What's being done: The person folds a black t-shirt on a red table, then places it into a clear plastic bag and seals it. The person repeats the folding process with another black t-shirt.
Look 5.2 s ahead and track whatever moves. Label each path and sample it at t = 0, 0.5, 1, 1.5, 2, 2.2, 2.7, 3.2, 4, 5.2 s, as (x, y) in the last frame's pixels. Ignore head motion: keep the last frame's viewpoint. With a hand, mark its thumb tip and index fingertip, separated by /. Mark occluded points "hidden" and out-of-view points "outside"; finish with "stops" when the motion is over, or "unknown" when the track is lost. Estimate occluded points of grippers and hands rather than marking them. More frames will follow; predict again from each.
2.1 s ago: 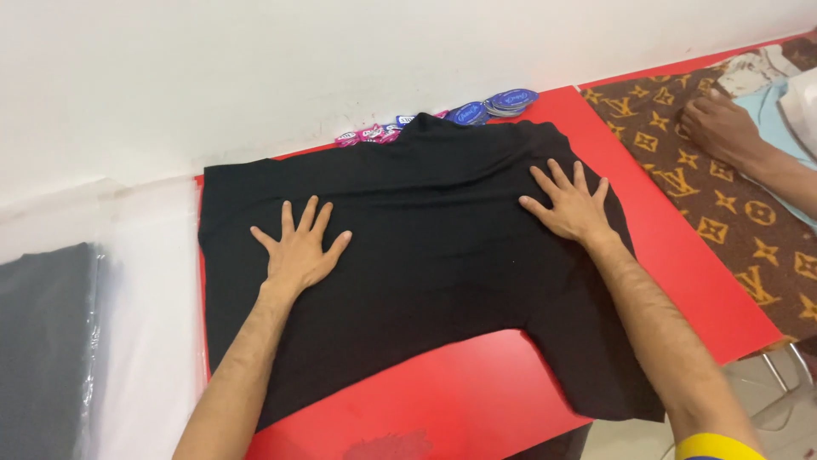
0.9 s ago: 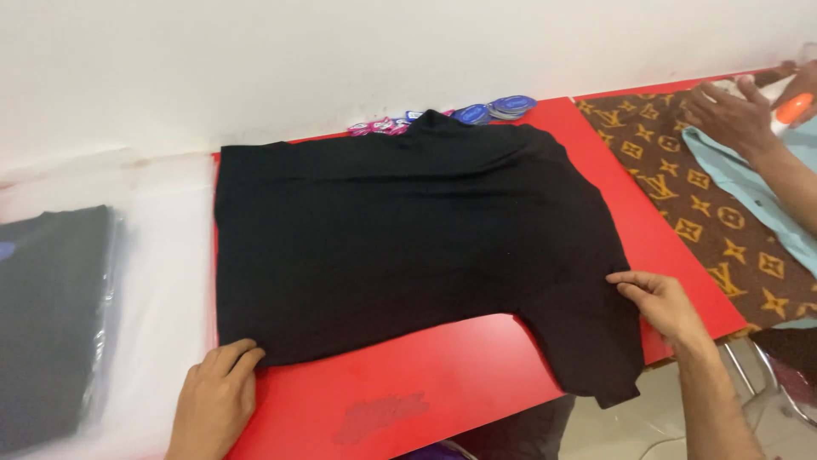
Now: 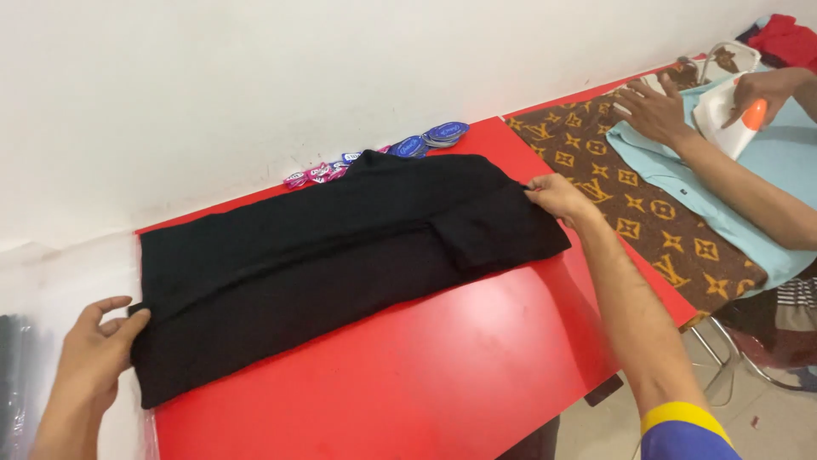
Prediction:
black t-shirt: (347, 262) (361, 257) (374, 272) (385, 274) (367, 294) (364, 299) (351, 304) (351, 297) (346, 303) (342, 307)
left hand: (143, 312)/(132, 300) (159, 369)/(144, 327) (180, 377)/(167, 350) (194, 402)/(185, 370) (189, 426)/(170, 400) (294, 356)/(286, 331) (489, 304)/(484, 261) (457, 242)/(460, 242) (485, 269)/(479, 247) (503, 287)/(486, 257)
right hand: (525, 194)/(525, 200) (548, 222)/(559, 230) (553, 234)/(570, 243) (557, 238)/(563, 245) (553, 237)/(560, 236) (523, 240)/(534, 240) (512, 204)/(506, 188) (508, 209)/(500, 198) (580, 231)/(583, 228) (591, 279)/(595, 273)

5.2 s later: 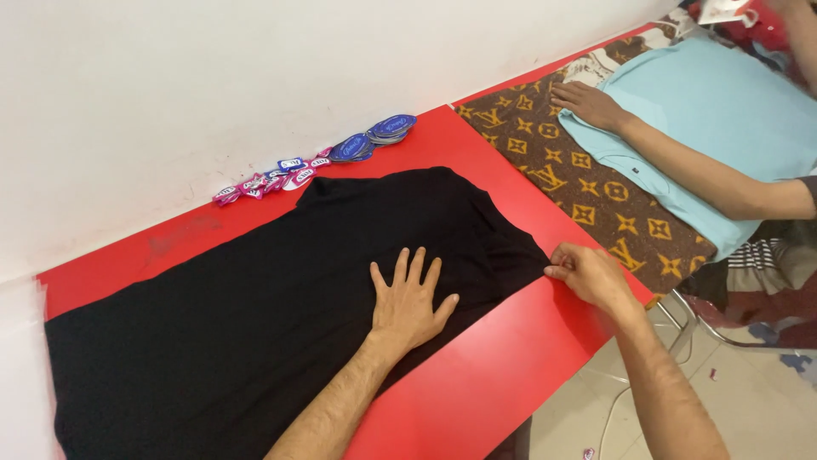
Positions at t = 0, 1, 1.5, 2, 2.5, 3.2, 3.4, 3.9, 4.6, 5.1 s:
black t-shirt: (287, 335) (332, 303) (309, 329) (310, 328) (303, 339) stops
left hand: (456, 297)/(438, 264) (209, 435)/(186, 393) (257, 403)/(228, 363) (266, 400)/(249, 358) (274, 399)/(252, 360) (421, 303)/(421, 289) (420, 296)/(419, 291) (414, 279)/(417, 275) (417, 281)/(415, 270) (418, 297)/(419, 281)
right hand: (548, 274)/(552, 267) (464, 291)/(448, 255) (435, 306)/(438, 274) (419, 282)/(420, 275) (423, 307)/(416, 268) (494, 247)/(496, 233) (494, 262)/(483, 231) (491, 244)/(474, 212) (473, 249)/(470, 220) (432, 275)/(438, 236)

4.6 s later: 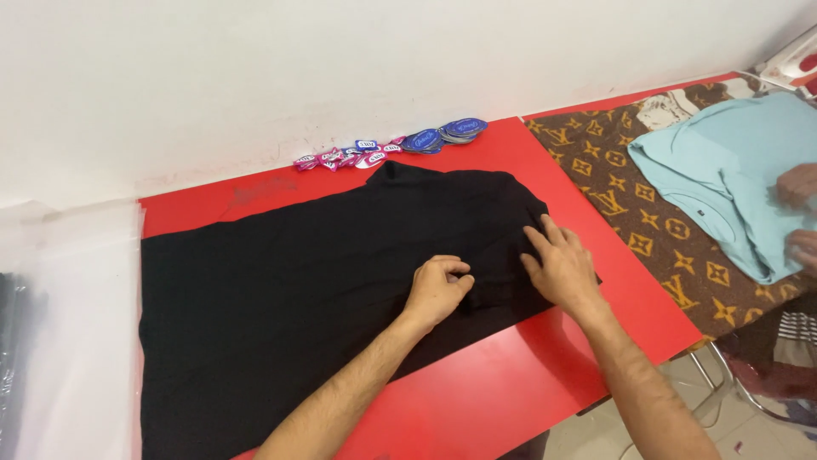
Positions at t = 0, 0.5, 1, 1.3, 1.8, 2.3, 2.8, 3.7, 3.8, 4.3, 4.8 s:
black t-shirt: (351, 307) (352, 309) (353, 310) (351, 310) (344, 317) (372, 306) (392, 301) (373, 309) stops
left hand: (469, 278)/(467, 268) (466, 293)/(469, 279) (481, 291)/(482, 279) (462, 310)/(466, 285) (495, 312)/(480, 275) (377, 365)/(367, 320) (202, 253)/(202, 224) (166, 275)/(173, 267) (166, 278)/(173, 270) (167, 286)/(173, 286) (159, 279)/(173, 272)
right hand: (525, 259)/(526, 232) (482, 276)/(492, 241) (513, 252)/(513, 231) (505, 265)/(507, 240) (505, 264)/(503, 241) (563, 279)/(555, 257) (429, 171)/(435, 161) (452, 168)/(441, 167) (456, 171)/(449, 173) (467, 136)/(465, 135) (478, 156)/(472, 124)

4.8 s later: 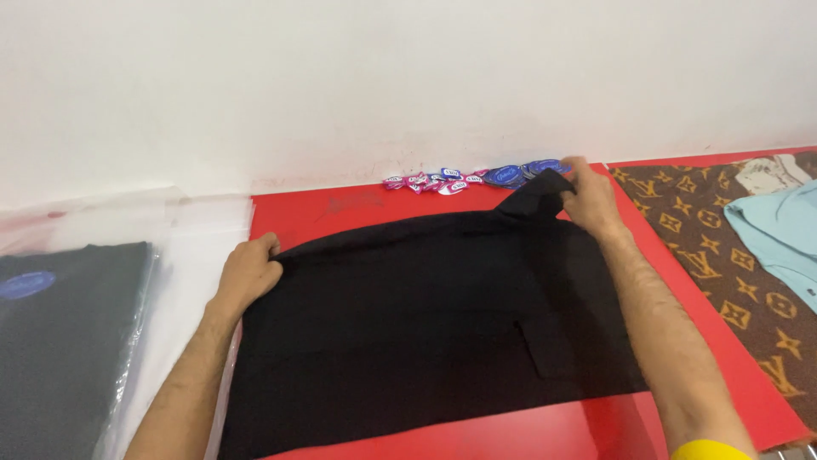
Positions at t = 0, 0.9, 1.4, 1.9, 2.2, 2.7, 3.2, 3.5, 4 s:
black t-shirt: (440, 326) (465, 332) (445, 345) (449, 338) (454, 335) (454, 334) (451, 335) (442, 336) (449, 335)
left hand: (266, 267)/(277, 263) (242, 315)/(256, 309) (328, 333)/(331, 313) (591, 345)/(584, 300) (574, 318)/(578, 303) (577, 304)/(593, 303) (582, 341)/(594, 323) (577, 332)/(602, 319) (602, 336)/(610, 328)
right hand: (564, 195)/(562, 164) (593, 304)/(594, 287) (616, 337)/(594, 313) (601, 328)/(587, 306) (597, 322)/(589, 298) (636, 329)/(625, 307) (634, 307)/(619, 294) (607, 248)/(613, 251) (633, 243)/(634, 245)

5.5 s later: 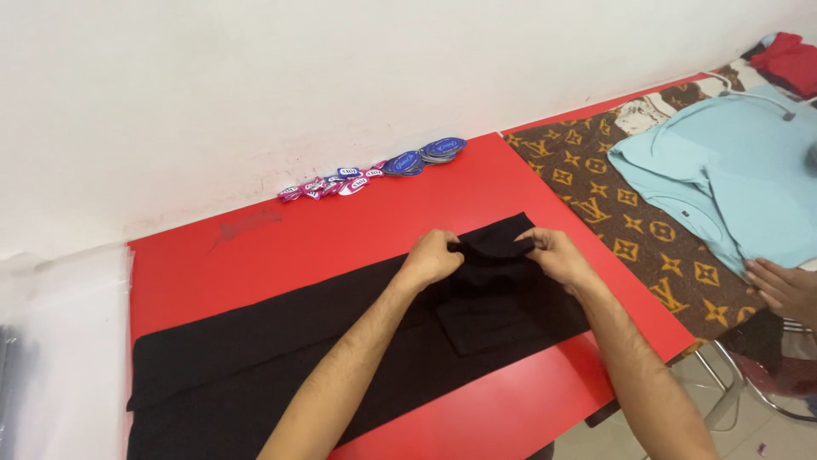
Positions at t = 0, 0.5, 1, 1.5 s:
black t-shirt: (364, 351) (360, 349) (355, 349) (393, 334)
left hand: (456, 256)/(459, 248) (451, 270)/(444, 239) (456, 287)/(438, 253) (368, 327)/(351, 293)
right hand: (519, 251)/(509, 244) (506, 240)/(509, 243) (493, 241)/(504, 223) (451, 280)/(460, 242)

